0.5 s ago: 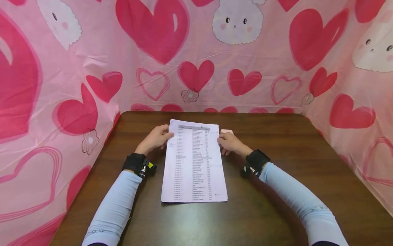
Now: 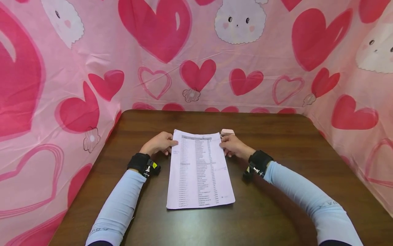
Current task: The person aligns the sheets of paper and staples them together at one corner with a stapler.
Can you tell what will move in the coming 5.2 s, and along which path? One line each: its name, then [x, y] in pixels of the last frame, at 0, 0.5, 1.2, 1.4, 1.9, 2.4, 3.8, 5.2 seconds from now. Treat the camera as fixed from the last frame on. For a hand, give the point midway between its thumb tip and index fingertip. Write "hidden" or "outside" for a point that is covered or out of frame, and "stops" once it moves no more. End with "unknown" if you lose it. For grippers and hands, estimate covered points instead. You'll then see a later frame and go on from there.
stack of printed paper sheets: [200, 169] [202, 167] [208, 162] [208, 161] [209, 163] [206, 171] [213, 169] [215, 169]
left hand: [174, 145] [176, 144] [180, 139] stops
right hand: [217, 145] [219, 142] [222, 142] [222, 143] [223, 144] [223, 145] [225, 141] [229, 131]

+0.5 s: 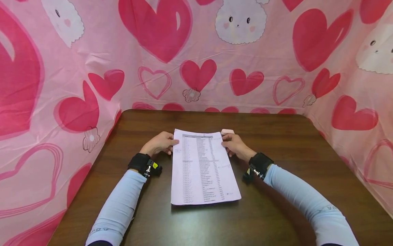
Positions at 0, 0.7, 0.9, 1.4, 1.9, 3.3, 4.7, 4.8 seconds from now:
stack of printed paper sheets: [202, 167] [208, 162] [208, 161] [209, 163] [206, 171] [213, 170] stops
right hand: [219, 142] [222, 143] [222, 143] [223, 144] [223, 145] [225, 141] [229, 131] [229, 132]

